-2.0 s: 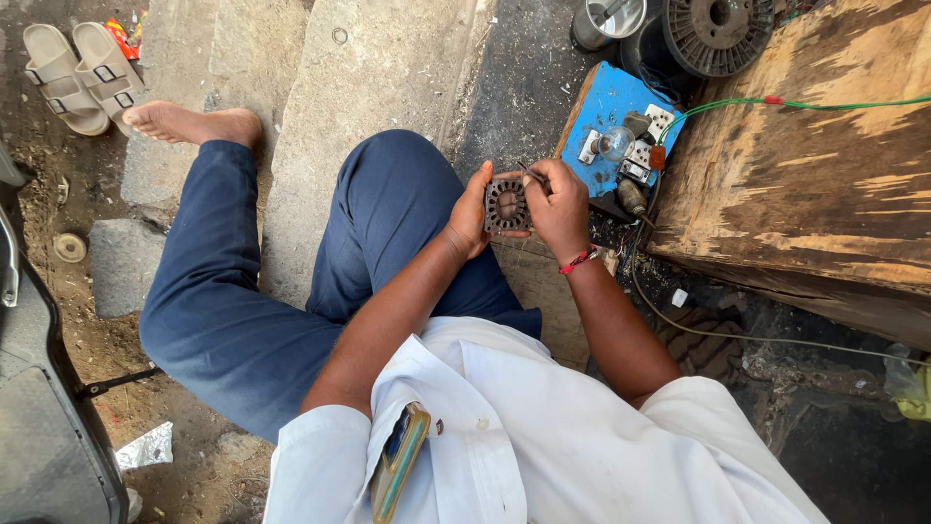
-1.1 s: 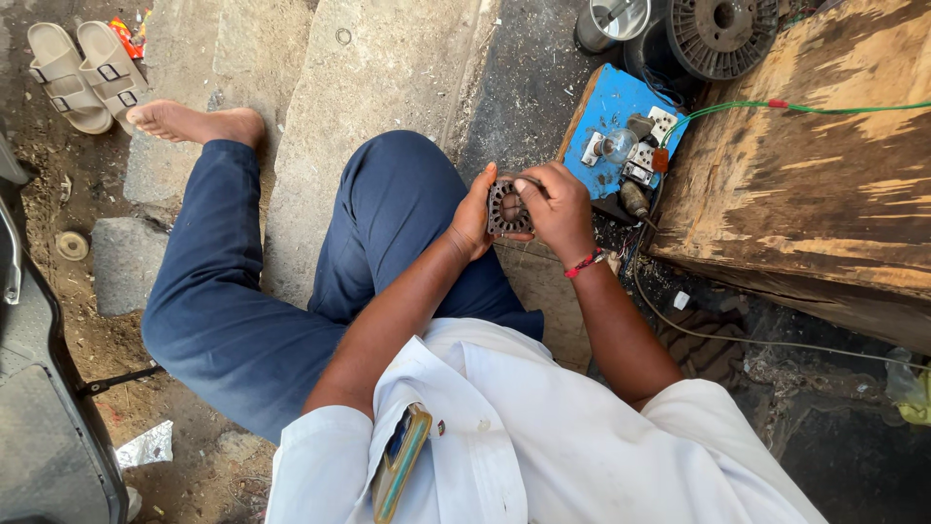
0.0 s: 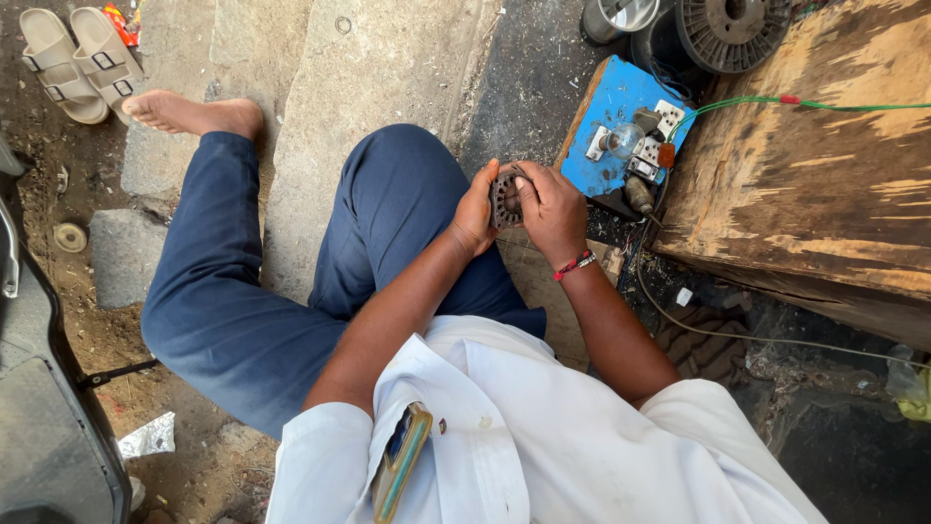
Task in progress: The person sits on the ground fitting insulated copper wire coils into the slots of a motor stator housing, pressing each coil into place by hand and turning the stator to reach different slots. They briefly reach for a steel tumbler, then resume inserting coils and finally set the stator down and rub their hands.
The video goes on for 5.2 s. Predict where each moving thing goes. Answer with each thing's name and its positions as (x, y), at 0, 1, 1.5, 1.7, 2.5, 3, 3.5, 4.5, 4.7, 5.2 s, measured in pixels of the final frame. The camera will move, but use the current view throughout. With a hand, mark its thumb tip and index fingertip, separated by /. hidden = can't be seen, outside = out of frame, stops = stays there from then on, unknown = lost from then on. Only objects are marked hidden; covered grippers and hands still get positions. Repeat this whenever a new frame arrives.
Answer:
small thin dark scraping piece: (519, 173) (523, 176) (521, 179) (521, 181) (518, 180) (523, 172) (518, 185) (538, 177) (514, 188) (508, 186)
right hand: (520, 179)/(520, 163) (518, 177)/(519, 172) (514, 180)/(517, 175) (517, 180)/(518, 172) (510, 178)/(512, 173) (519, 177)/(513, 166) (519, 186)/(522, 177) (529, 181)/(535, 174) (517, 188)/(520, 179) (512, 190)/(509, 176)

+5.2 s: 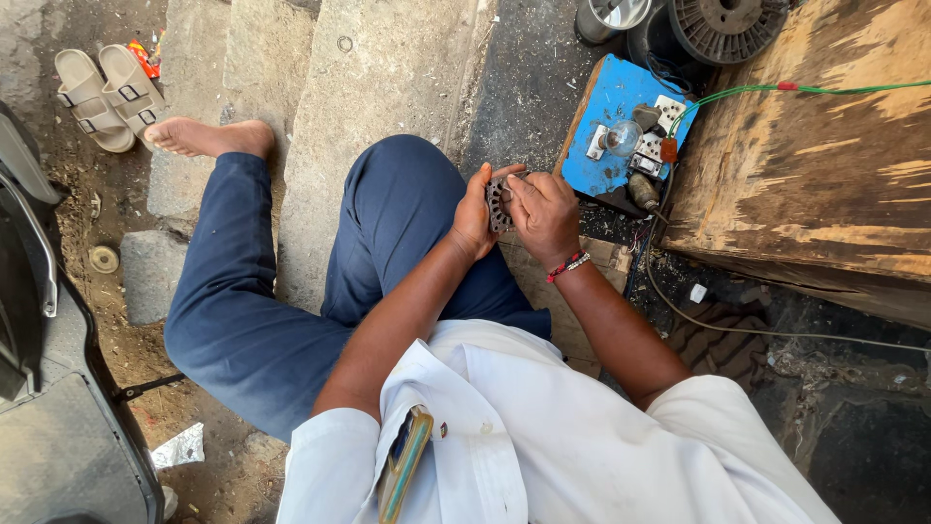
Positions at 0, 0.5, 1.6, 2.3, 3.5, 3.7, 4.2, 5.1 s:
left hand: (484, 162)/(525, 164) (483, 161)/(523, 160) (480, 161)/(516, 158) (483, 164)/(518, 160) (480, 169)/(519, 177) (479, 170)/(518, 177) (481, 169)/(523, 182) (486, 170)/(528, 185)

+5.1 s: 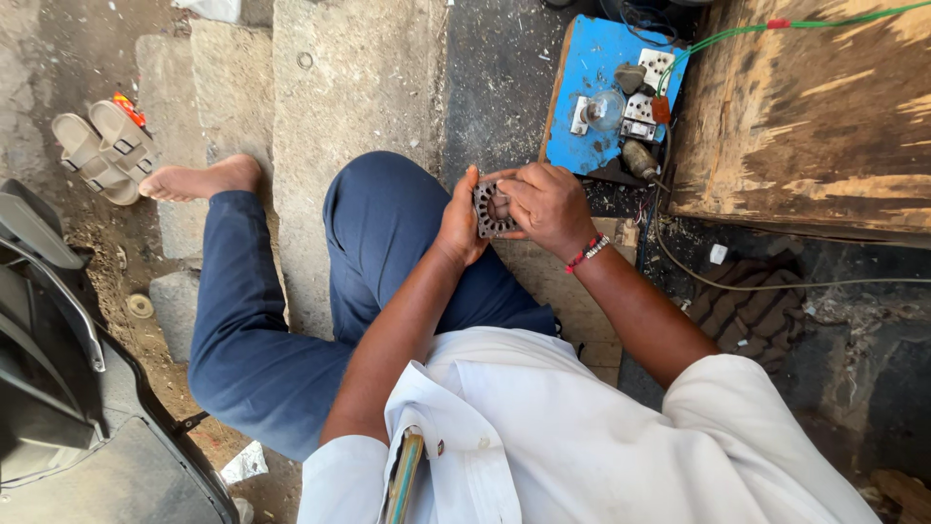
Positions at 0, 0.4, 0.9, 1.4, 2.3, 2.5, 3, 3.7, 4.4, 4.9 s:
right hand: (515, 199)/(506, 187) (514, 193)/(505, 184) (508, 189)/(500, 179) (520, 183)/(515, 172) (542, 177)/(538, 166) (535, 183)/(534, 172) (516, 198)/(524, 178) (524, 180)/(523, 177) stops

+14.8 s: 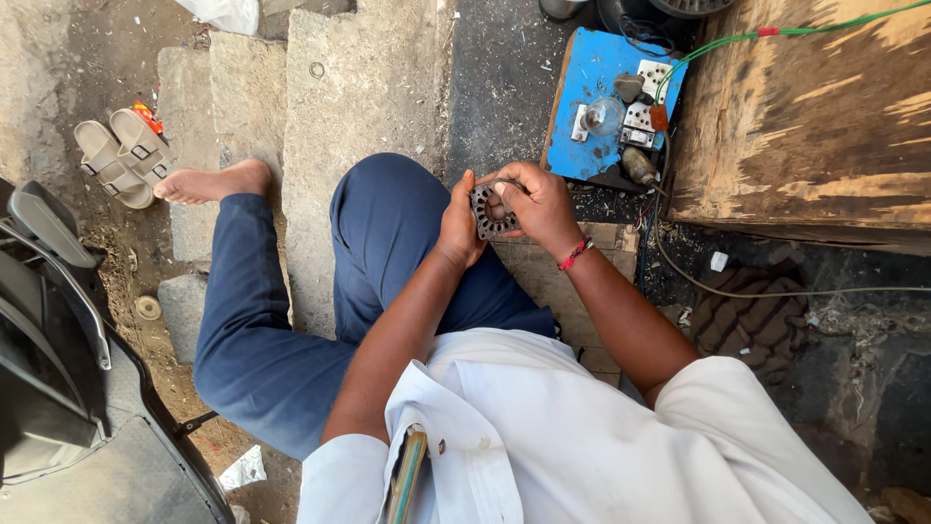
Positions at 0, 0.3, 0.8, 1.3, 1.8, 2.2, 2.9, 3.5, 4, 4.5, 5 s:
left hand: (468, 167)/(508, 168) (470, 169)/(513, 174) (472, 170)/(512, 179) (472, 171)/(512, 183) (472, 171)/(513, 179) (473, 171)/(513, 178) (472, 173)/(512, 179) (477, 172)/(515, 185) (477, 174)/(515, 188) (473, 173)/(514, 183) (472, 171)/(514, 179)

